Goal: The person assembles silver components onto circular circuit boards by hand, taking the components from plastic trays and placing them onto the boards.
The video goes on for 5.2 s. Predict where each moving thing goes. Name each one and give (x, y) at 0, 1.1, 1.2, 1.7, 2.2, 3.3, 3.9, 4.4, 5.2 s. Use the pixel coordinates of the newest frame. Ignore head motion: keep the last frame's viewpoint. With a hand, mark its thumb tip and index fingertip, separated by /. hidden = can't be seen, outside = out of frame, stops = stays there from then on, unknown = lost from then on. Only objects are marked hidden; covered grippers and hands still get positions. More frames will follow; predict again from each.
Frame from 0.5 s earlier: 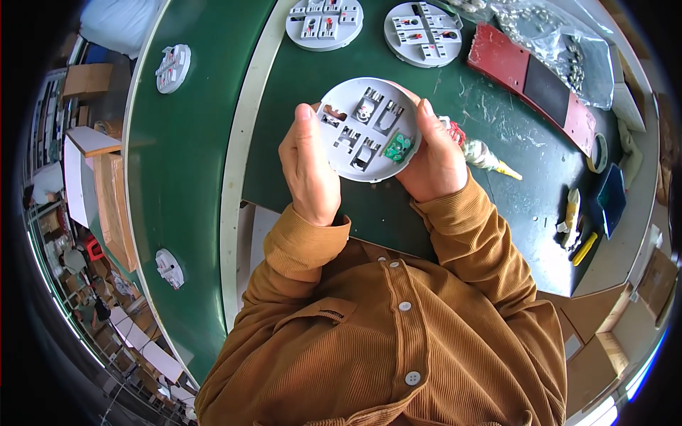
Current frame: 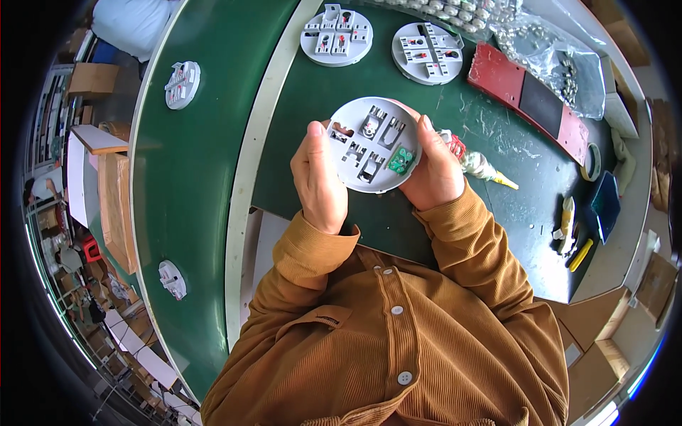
round white circuit board: (372, 145) (272, 50) (237, 27) (212, 74) stops
round white circuit board: (182, 84) (182, 84) (182, 84) (173, 135) (338, 135) (369, 147) (357, 144) (376, 143) (381, 138)
small silver component with wires: hidden hidden hidden hidden hidden (341, 160) (340, 157) (349, 155) (362, 153)
left hand: (311, 130)/(346, 124) (226, 67)/(230, 69) (224, 40)/(206, 44) (163, 120)/(166, 113) (297, 146)/(298, 132) (360, 184)/(332, 98) (351, 173)/(330, 117) (355, 166)/(355, 153) (363, 161)/(361, 147)
right hand: (422, 115)/(376, 104) (444, 121)/(392, 112) (440, 124)/(388, 115) (389, 149)/(358, 135) outside (367, 172)/(337, 152) (381, 184)/(375, 124) (364, 180)/(357, 123) (546, 57)/(548, 52)

